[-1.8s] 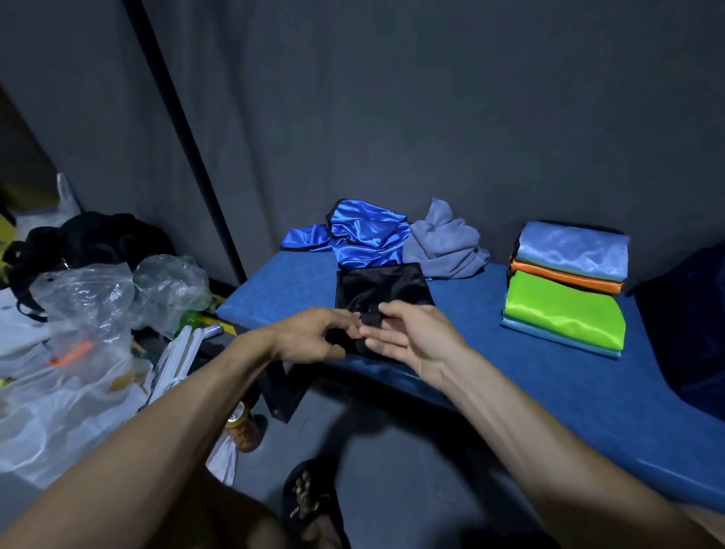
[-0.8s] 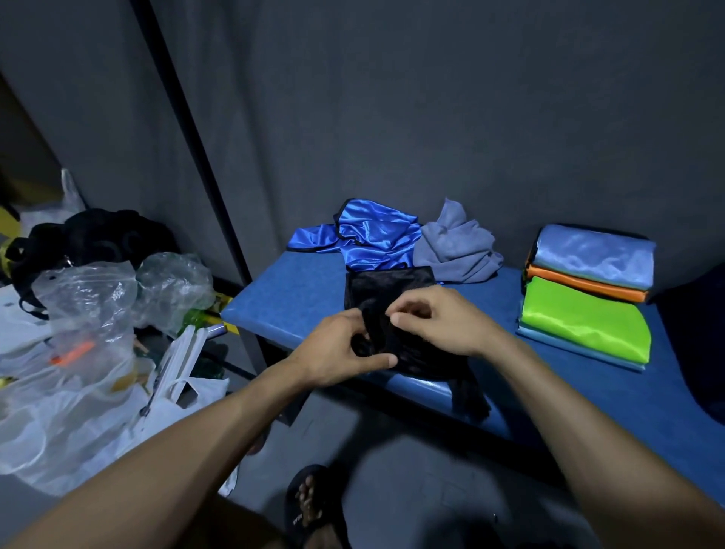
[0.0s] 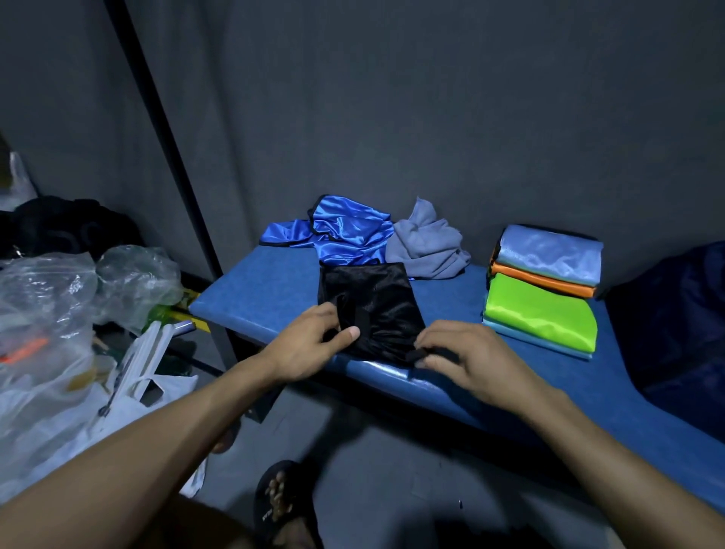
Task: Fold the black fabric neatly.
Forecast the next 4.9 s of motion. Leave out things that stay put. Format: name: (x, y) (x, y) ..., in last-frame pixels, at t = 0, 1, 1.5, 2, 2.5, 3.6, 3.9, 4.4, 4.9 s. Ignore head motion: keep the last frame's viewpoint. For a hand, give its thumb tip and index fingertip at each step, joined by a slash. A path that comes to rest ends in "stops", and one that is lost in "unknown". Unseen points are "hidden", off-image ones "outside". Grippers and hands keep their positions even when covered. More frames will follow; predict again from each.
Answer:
black satin fabric: (374, 314) (372, 311) (390, 332) (384, 330) (376, 334) (380, 333) (376, 334) (389, 333) (394, 332)
left hand: (358, 326)/(340, 342) (347, 353)/(349, 323) (354, 325)/(359, 332) (364, 302)/(351, 320) (351, 309)/(350, 320) (363, 320)/(359, 306) (350, 331)/(344, 333) (370, 301)/(369, 303) (367, 294)/(365, 302)
right hand: (416, 354)/(424, 354) (404, 366)/(396, 319) (429, 320)/(424, 312) (421, 310)/(422, 312) (369, 304)/(368, 300) (370, 290)/(376, 295) (368, 291)/(376, 295) (402, 293)/(403, 289) (435, 311)/(435, 312)

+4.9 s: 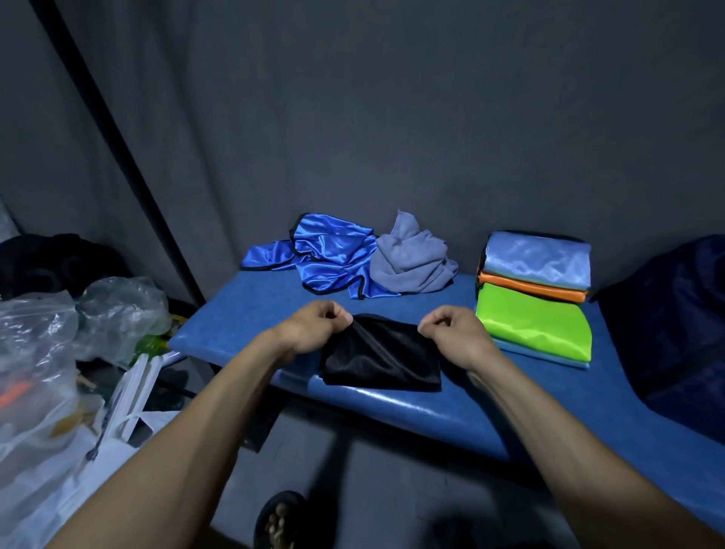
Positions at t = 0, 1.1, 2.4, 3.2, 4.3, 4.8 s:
black satin fabric: (381, 354) (374, 347) (383, 356) (436, 335) (535, 303) (532, 305)
left hand: (351, 316)/(348, 325) (337, 309)/(347, 301) (350, 323)/(357, 332) (408, 289)/(404, 309) (484, 279)/(472, 302) (492, 290)/(482, 317)
right hand: (422, 329)/(422, 330) (408, 320)/(401, 319) (399, 314)/(416, 331) (471, 297)/(480, 301) (583, 288)/(586, 295) (580, 292)/(584, 297)

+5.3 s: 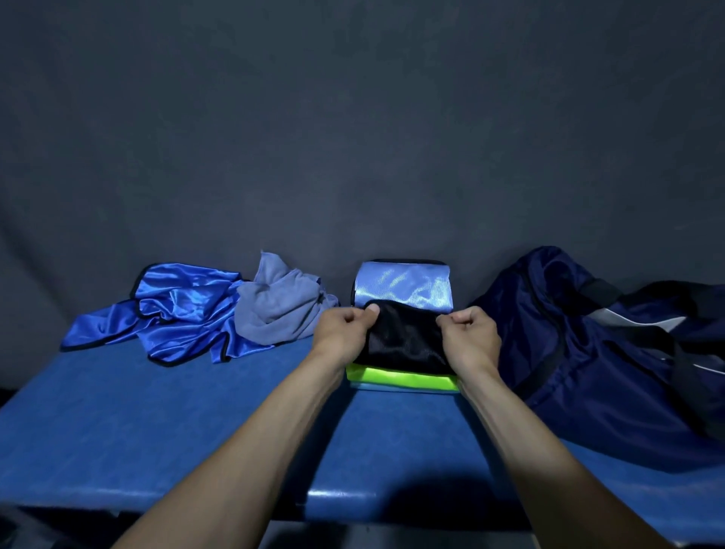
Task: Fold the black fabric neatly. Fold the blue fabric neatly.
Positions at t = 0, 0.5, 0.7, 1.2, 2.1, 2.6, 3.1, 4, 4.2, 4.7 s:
black satin fabric: (403, 337) (400, 339) (400, 339) (401, 342) (413, 346) (395, 352) (405, 358) (414, 351) stops
blue satin fabric with black trim: (179, 312) (179, 312) (179, 312) (179, 312) (179, 312) (179, 312) (179, 312) (179, 312) (179, 312) (94, 326)
left hand: (378, 304)/(369, 333) (368, 301)/(357, 322) (366, 299)/(360, 321) (369, 303)/(363, 317) (400, 332)/(398, 324) (377, 333)/(388, 324) (395, 344)/(392, 325) (295, 323)/(305, 305) (198, 341)/(179, 312) outside
right hand: (445, 319)/(449, 324) (440, 319)/(444, 326) (443, 316)/(445, 326) (442, 320)/(438, 332) (431, 316)/(440, 318) (409, 357)/(410, 327) (390, 390)/(408, 335) (322, 333)/(316, 309) (275, 345)/(271, 324) (268, 359)/(258, 335)

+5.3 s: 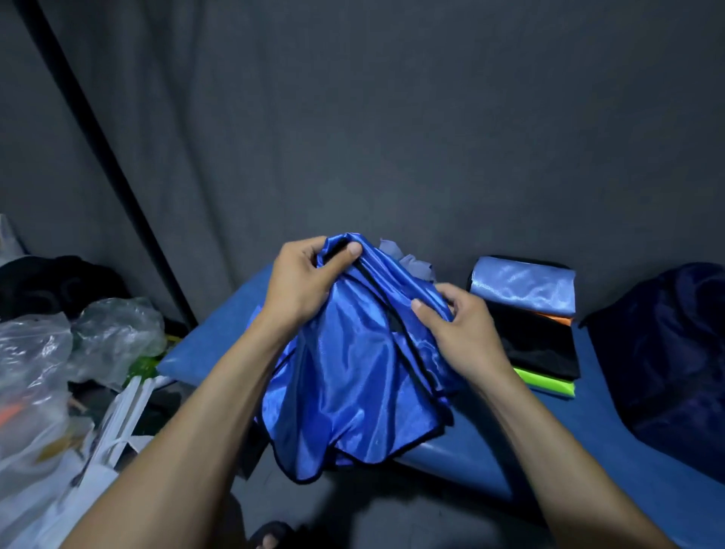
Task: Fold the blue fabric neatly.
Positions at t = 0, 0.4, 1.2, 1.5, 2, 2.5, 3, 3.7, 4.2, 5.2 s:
blue satin fabric with black trim: (351, 360) (355, 360) (372, 387) (369, 368) (364, 365) (381, 343) (387, 360) (384, 373) (390, 377) (399, 364)
left hand: (360, 243)/(352, 262) (383, 239)/(391, 278) (418, 348)/(403, 325) (360, 264)/(366, 276) (324, 231)/(343, 224) (323, 220)/(332, 233) (398, 268)/(395, 279) (400, 285)/(408, 299) (427, 297)/(429, 299) (413, 316)/(407, 305)
right hand: (414, 303)/(413, 299) (400, 309)/(394, 310) (420, 284)/(410, 282) (433, 291)/(421, 281) (400, 345)/(425, 335) (450, 260)/(458, 300) (433, 267)/(427, 257) (411, 288)/(421, 285) (433, 265)/(437, 270) (453, 236)/(461, 251)

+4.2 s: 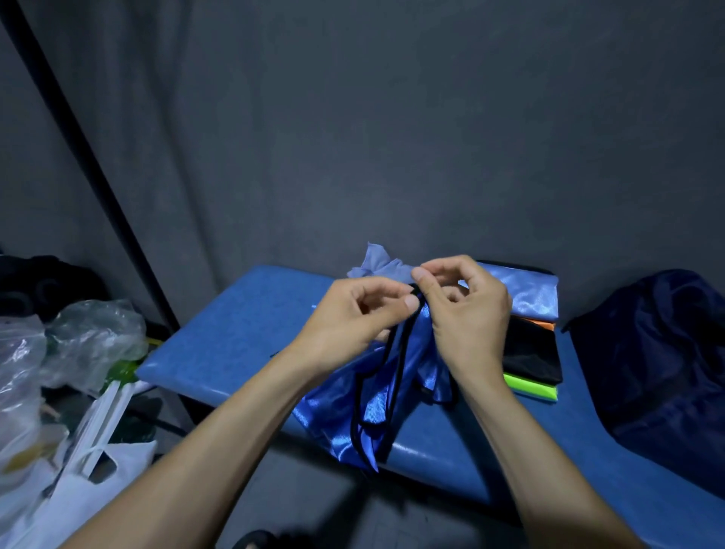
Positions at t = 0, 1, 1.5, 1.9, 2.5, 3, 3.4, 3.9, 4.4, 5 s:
blue satin fabric with black trim: (374, 383) (384, 366) (430, 443) (520, 483) (497, 452) (474, 461) (486, 533) (475, 544) (480, 447) (404, 415)
left hand: (412, 302)/(414, 304) (397, 321)/(391, 310) outside (261, 287)/(262, 245) (295, 280)/(347, 287) (391, 386)/(414, 395) (422, 188)/(435, 192) (441, 336)/(409, 360) (345, 430)/(301, 417) (163, 209)/(160, 198)
right hand: (419, 270)/(423, 275) (437, 241)/(445, 256) outside unknown

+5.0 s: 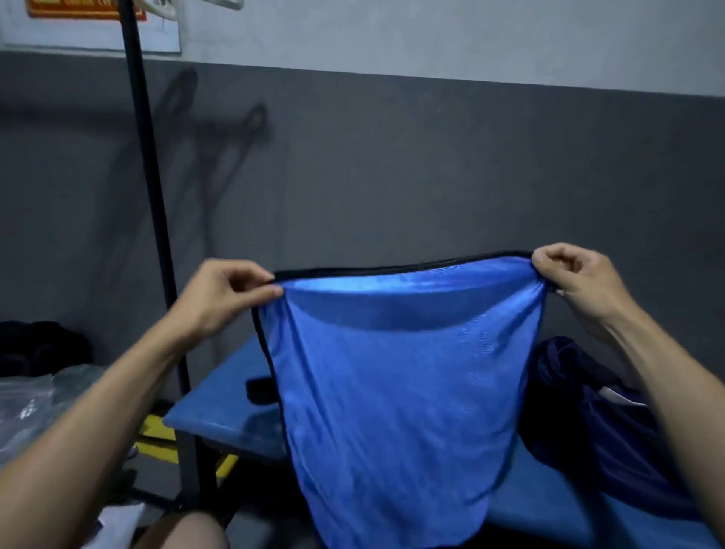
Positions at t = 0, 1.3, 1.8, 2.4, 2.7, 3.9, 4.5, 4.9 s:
blue satin fabric with black trim: (399, 398) (388, 407) (382, 452) (369, 459) (381, 457) (392, 435) (392, 426) (443, 432)
left hand: (281, 291)/(281, 286) (275, 268)/(275, 275) (392, 316)/(386, 325) (382, 311)/(387, 324) (356, 345)/(380, 343) (339, 382)/(310, 362) (379, 285)/(361, 290) (381, 283)/(360, 295)
right hand: (530, 256)/(531, 261) (516, 286)/(505, 292) (396, 311)/(398, 323) (389, 310)/(395, 323) (401, 342)/(413, 337) (456, 318)/(448, 312) (480, 309)/(470, 310) (493, 275)/(486, 289)

